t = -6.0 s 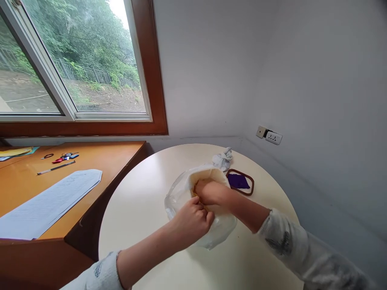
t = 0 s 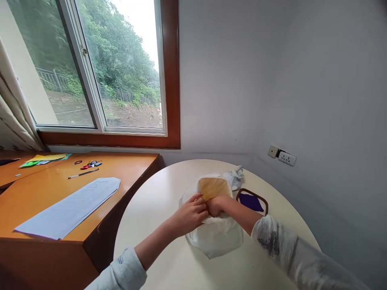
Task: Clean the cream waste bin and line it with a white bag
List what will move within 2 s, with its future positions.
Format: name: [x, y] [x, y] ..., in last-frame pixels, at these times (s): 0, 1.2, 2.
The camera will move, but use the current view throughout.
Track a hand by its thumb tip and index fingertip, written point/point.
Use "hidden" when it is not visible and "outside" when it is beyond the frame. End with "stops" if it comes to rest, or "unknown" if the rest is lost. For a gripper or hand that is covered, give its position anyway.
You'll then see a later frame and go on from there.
white plastic bin liner: [213, 219] [204, 229] [212, 236]
right hand: [195, 205]/[194, 198] [217, 202]/[220, 210] [221, 214]/[223, 222]

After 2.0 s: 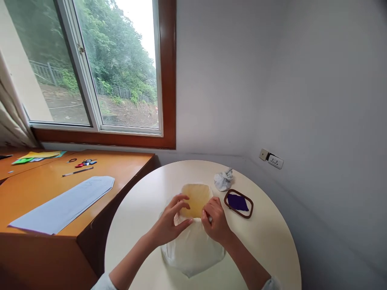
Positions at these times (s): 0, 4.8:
white plastic bin liner: [195, 231] [196, 213]
left hand: [191, 219]/[190, 212] [181, 208]/[177, 192]
right hand: [205, 212]/[206, 219] [213, 219]/[221, 195]

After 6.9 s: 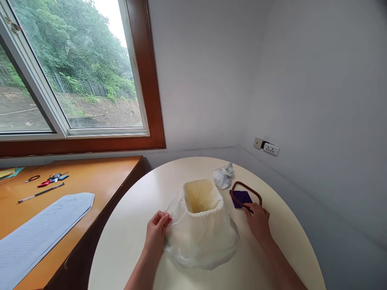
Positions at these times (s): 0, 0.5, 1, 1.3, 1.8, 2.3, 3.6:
white plastic bin liner: [201, 226] [203, 230] [202, 234] [205, 233] [205, 236] [206, 239] [202, 240]
brown bin rim ring: [246, 197] [244, 201] [248, 206] stops
left hand: [170, 213]/[165, 222] [175, 217]/[176, 216] [193, 226]/[194, 210] [193, 227]/[195, 212] [197, 223]/[186, 197] [189, 221]/[179, 193] [217, 233]/[213, 234]
right hand: [246, 208]/[243, 206] [242, 202]/[240, 198] [197, 189]/[181, 185] [203, 186]/[193, 181] [194, 192]/[186, 181] [204, 183]/[200, 175] [205, 181]/[202, 185]

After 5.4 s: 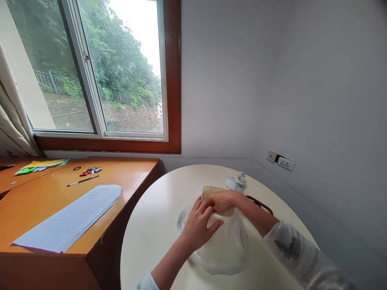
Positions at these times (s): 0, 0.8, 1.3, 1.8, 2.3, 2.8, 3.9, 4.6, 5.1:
white plastic bin liner: [215, 231] [214, 223] [214, 223] [214, 223] [214, 223] [214, 223] [214, 225] stops
brown bin rim ring: [258, 209] [257, 209] [263, 203] [250, 199] [253, 198] [235, 179] [219, 197] stops
left hand: [221, 221]/[218, 216] [180, 200]/[181, 205] [178, 199]/[177, 203] [179, 199]/[178, 205] [184, 200]/[183, 206] [185, 200]/[184, 206] stops
right hand: [206, 205]/[207, 207] [253, 219]/[250, 217] [257, 214]/[256, 214] [248, 214]/[247, 210] [252, 212]/[253, 211] [247, 179]/[249, 191] [229, 191]/[234, 193] [228, 187]/[220, 180] [228, 187]/[219, 181]

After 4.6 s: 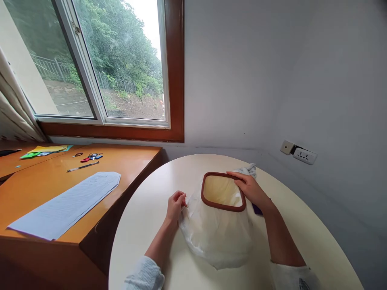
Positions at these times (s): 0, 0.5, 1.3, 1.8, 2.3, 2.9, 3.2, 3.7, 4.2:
brown bin rim ring: [224, 192] [223, 193] [218, 191] [218, 192] [218, 194] [216, 190] stops
left hand: [186, 195]/[185, 199] [186, 195]/[186, 199] [207, 180]/[207, 168] [203, 183]/[211, 173] [207, 184]/[209, 173] [210, 183]/[203, 172] [215, 182]/[208, 170] stops
right hand: [236, 180]/[226, 171] [236, 180]/[225, 173] [237, 180]/[225, 172] [236, 181]/[223, 174] [233, 183]/[222, 174] [236, 174]/[227, 166] [219, 181]/[223, 172] stops

